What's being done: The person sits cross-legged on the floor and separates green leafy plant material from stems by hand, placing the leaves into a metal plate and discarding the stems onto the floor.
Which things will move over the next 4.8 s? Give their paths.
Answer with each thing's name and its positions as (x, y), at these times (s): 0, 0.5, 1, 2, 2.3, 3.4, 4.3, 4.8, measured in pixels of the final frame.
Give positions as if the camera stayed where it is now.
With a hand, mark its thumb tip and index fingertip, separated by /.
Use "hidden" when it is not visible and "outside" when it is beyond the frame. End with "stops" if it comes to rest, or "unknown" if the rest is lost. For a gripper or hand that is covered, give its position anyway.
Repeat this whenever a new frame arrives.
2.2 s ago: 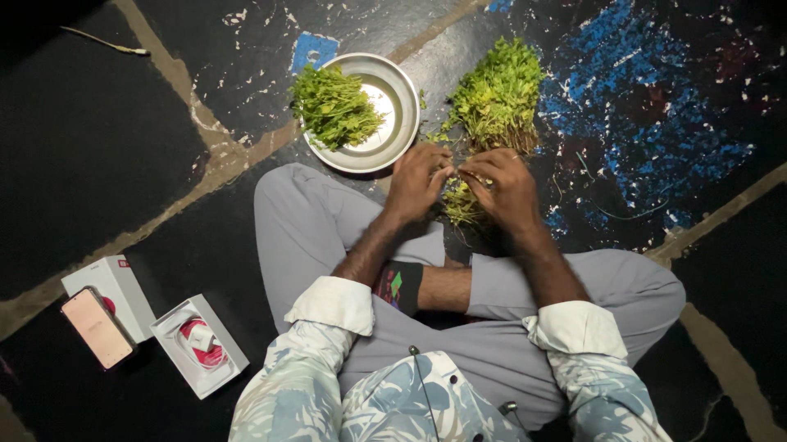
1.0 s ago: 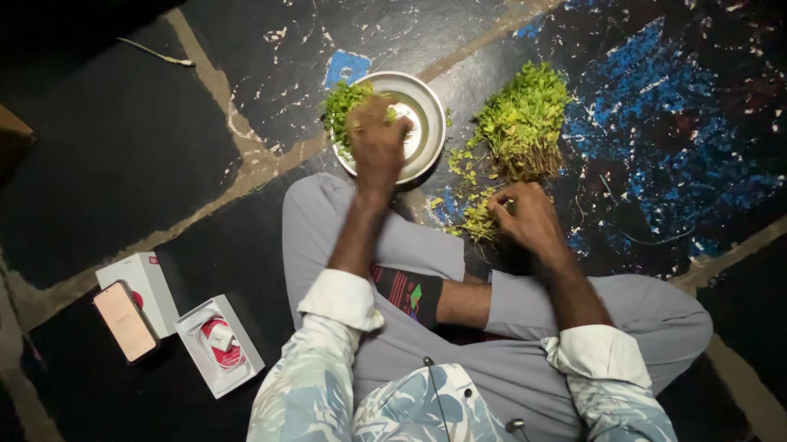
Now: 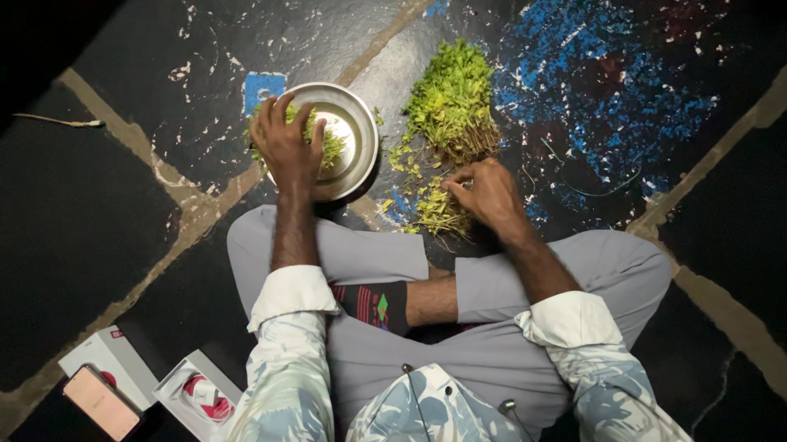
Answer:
left hand: (322, 125)/(311, 110) (410, 154)/(406, 143) (438, 156)/(427, 144) (445, 152)/(439, 147) (445, 150)/(439, 145) (440, 150)/(435, 145) (450, 147)/(449, 139) (458, 156)/(470, 130)
right hand: (448, 189)/(453, 182) (449, 179)/(456, 161) (470, 145)/(470, 134) (456, 155)/(455, 132) (454, 158)/(454, 135) (454, 157)/(454, 134) (459, 141)/(456, 141) (476, 126)/(465, 133)

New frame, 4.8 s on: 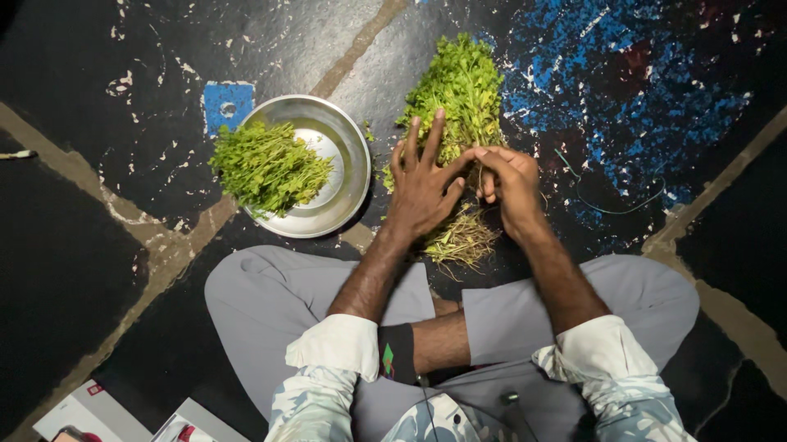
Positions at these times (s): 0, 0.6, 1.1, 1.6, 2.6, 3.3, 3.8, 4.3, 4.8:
leafy green sprig: (475, 160) (470, 162) (477, 161) (493, 154) (459, 183) (420, 192) (408, 189) stops
left hand: (461, 180)/(474, 152) (472, 179)/(473, 154) (472, 177)/(474, 143) (473, 189)/(471, 167) (459, 216)/(476, 212) (429, 205)/(432, 198) (436, 208)/(436, 205) stops
right hand: (482, 151)/(469, 157) (471, 160)/(457, 163) (496, 175)/(481, 181) (536, 158)/(520, 167) (507, 193)/(499, 205) (465, 201)/(461, 203) (480, 184)/(472, 183) (447, 210)/(447, 196) (448, 213)/(448, 201)

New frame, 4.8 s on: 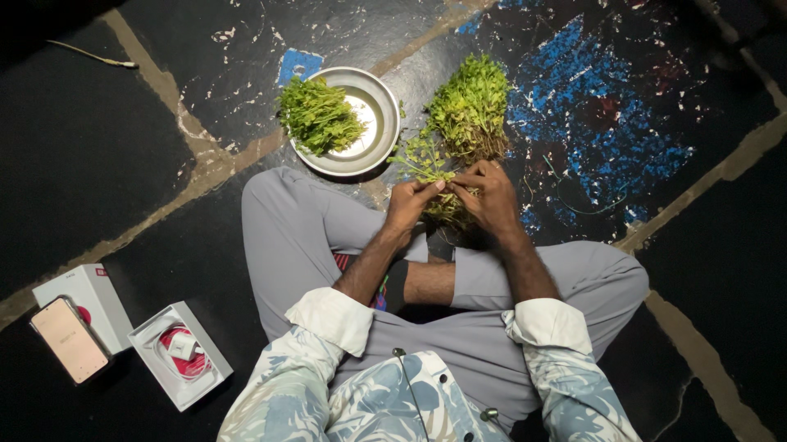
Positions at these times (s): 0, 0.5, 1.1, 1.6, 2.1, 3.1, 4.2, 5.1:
leafy green sprig: (425, 165) (425, 167) (431, 163) (433, 168) (437, 178) (438, 175) stops
left hand: (440, 184)/(443, 191) (437, 182)/(443, 188) (443, 188)/(446, 184) (445, 185)/(439, 163) (437, 194)/(436, 179) stops

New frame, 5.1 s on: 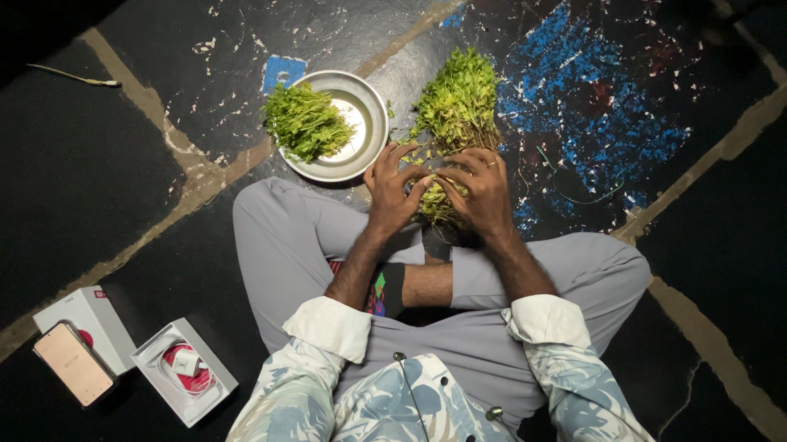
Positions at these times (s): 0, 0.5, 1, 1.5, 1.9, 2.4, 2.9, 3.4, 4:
leafy green sprig: (428, 169) (429, 172) (425, 178) (426, 180) (428, 183) (334, 129) (297, 106) (298, 105) hidden
left hand: (429, 183)/(426, 179) (426, 174)/(429, 167) (427, 184)/(424, 179) (422, 190)/(423, 186) (423, 186)/(434, 182) (363, 150)/(372, 141) (308, 117)/(313, 111) (324, 109)/(314, 98) (439, 195)/(429, 192)
right hand: (440, 183)/(441, 172) (438, 186)/(440, 175) (437, 191)/(437, 179) (433, 194)/(435, 185) (438, 196)/(438, 195) (450, 194)/(452, 186) (449, 190)/(457, 183) (449, 185)/(460, 181) (464, 195)/(475, 197)

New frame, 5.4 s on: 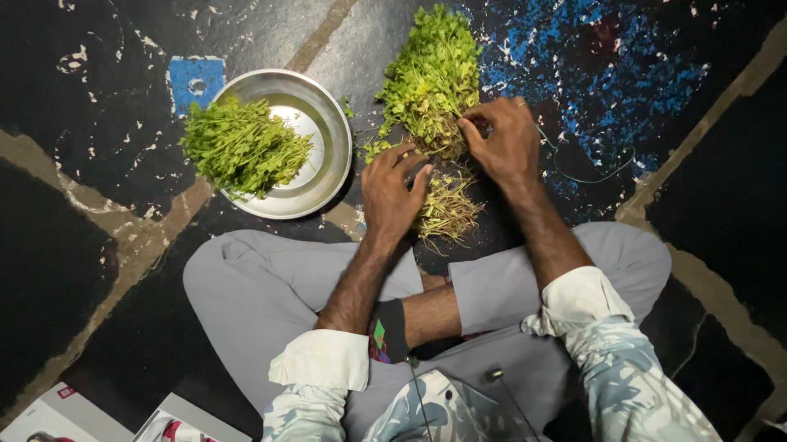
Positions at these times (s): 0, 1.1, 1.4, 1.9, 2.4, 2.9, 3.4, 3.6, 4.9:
leafy green sprig: (450, 101) (500, 55) (475, 72) (456, 131) (435, 164) (433, 162) (431, 177) (426, 182) (250, 139)
left hand: (428, 171)/(422, 159) (427, 173)/(424, 149) (426, 171)/(420, 144) (427, 179)/(420, 152) (429, 188)/(441, 171) (434, 173)/(434, 169) (418, 195)/(429, 180) (421, 196)/(431, 187) (278, 134)/(263, 124)
right hand: (463, 124)/(470, 119) (499, 96)/(495, 98) (486, 110)/(482, 108) (479, 157)/(485, 145) (453, 187)/(452, 171) (457, 190)/(451, 171) (443, 186)/(443, 183) (444, 183)/(442, 187) (436, 203)/(436, 185)

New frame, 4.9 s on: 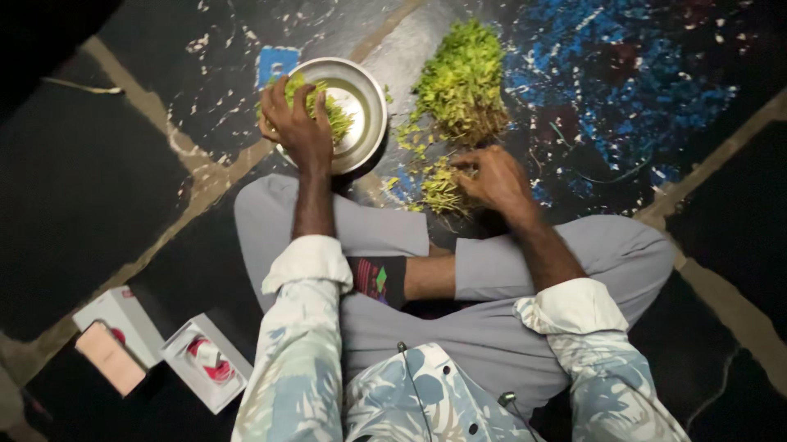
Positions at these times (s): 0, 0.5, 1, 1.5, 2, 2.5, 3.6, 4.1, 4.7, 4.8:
large bunch of leafy greens with roots: (462, 83) (462, 83) (462, 83) (470, 71) (476, 73) (476, 70) (471, 66) stops
left hand: (325, 100)/(314, 90) (432, 112)/(428, 97) (460, 73)/(459, 58) (458, 76)/(463, 59) (462, 86)/(470, 67) (478, 98)/(481, 74) (468, 86)/(464, 86) (465, 89)/(463, 88) (472, 100)/(464, 95) (479, 104)/(463, 95)
right hand: (454, 177)/(456, 161) (471, 144)/(485, 146) (533, 66)/(539, 54) (472, 83)/(475, 56) (510, 65)/(505, 59) (500, 73)/(510, 55) (500, 100)/(495, 90) (483, 112)/(489, 114) (487, 108)/(493, 111) (487, 107)/(494, 111)

